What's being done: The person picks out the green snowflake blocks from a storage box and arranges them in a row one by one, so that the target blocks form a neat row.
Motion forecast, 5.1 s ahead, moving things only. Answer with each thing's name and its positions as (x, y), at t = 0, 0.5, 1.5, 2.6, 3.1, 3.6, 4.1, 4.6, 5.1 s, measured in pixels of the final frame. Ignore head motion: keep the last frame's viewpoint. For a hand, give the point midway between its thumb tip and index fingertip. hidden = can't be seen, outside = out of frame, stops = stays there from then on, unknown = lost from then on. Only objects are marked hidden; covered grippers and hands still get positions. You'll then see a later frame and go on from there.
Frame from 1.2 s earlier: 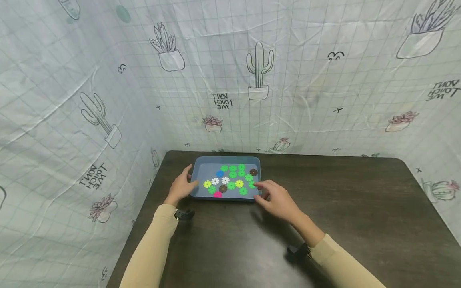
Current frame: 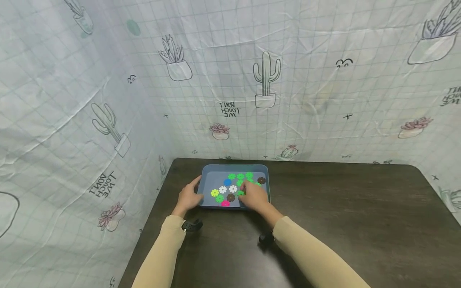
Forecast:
blue-gray plastic tray: (234, 187) (237, 193) (239, 209) stops
green snowflake block: (240, 193) (248, 187) (281, 189) (281, 196) stops
green snowflake block: (219, 198) (219, 198) (219, 198) (219, 198) (219, 198) (219, 198) (229, 215) (227, 218) (231, 222)
left hand: (210, 185) (211, 190) (211, 205) stops
right hand: (248, 193) (254, 187) (290, 187) (291, 193) (268, 196) (228, 217) (227, 221) stops

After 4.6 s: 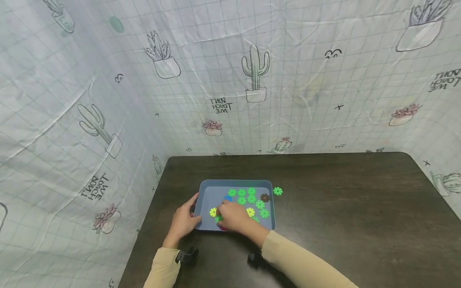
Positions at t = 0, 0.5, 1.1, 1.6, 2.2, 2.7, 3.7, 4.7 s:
green snowflake block: (218, 218) (219, 219) (223, 207) (249, 191) (281, 183) (288, 190) hidden (288, 191)
right hand: (226, 220) (226, 219) (230, 207) (255, 190) (289, 182) (296, 188) (277, 186) (247, 197)

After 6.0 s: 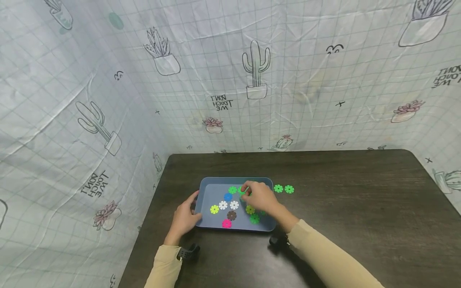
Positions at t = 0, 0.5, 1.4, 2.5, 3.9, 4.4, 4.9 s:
green snowflake block: (243, 193) (266, 182) (299, 188) hidden (300, 189) stops
right hand: (250, 194) (273, 180) (308, 184) (294, 181) (240, 189) stops

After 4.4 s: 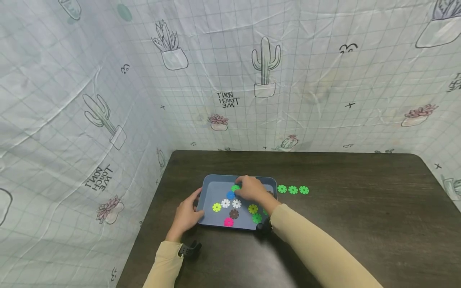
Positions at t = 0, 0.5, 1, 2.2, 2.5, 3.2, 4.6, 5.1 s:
green snowflake block: (235, 188) (236, 189) (235, 189) (280, 173) (298, 174) (315, 189) stops
right hand: (243, 187) (245, 189) (243, 189) (288, 172) (307, 173) (324, 187) (267, 213) (265, 223)

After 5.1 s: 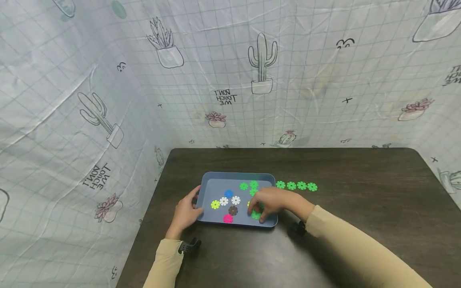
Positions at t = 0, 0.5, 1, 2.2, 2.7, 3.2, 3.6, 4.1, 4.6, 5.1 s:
green snowflake block: (256, 214) (256, 215) (257, 215) (280, 185) (323, 183) (323, 186) stops
right hand: (263, 218) (264, 217) (266, 217) (289, 188) (327, 178) (328, 183) (323, 177) (298, 177) (270, 178) (251, 183)

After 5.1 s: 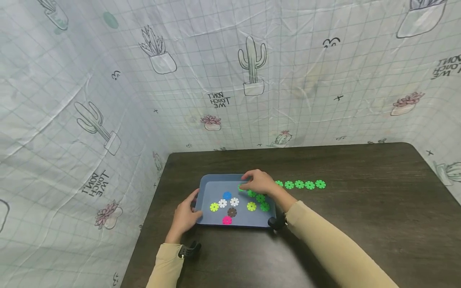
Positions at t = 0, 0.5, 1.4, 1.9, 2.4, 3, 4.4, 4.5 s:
green snowflake block: (242, 188) (242, 188) (242, 190) (246, 183) (266, 171) (313, 168) hidden hidden
right hand: (249, 183) (248, 185) (249, 191) (252, 181) (274, 168) (321, 165) (311, 177) (303, 178)

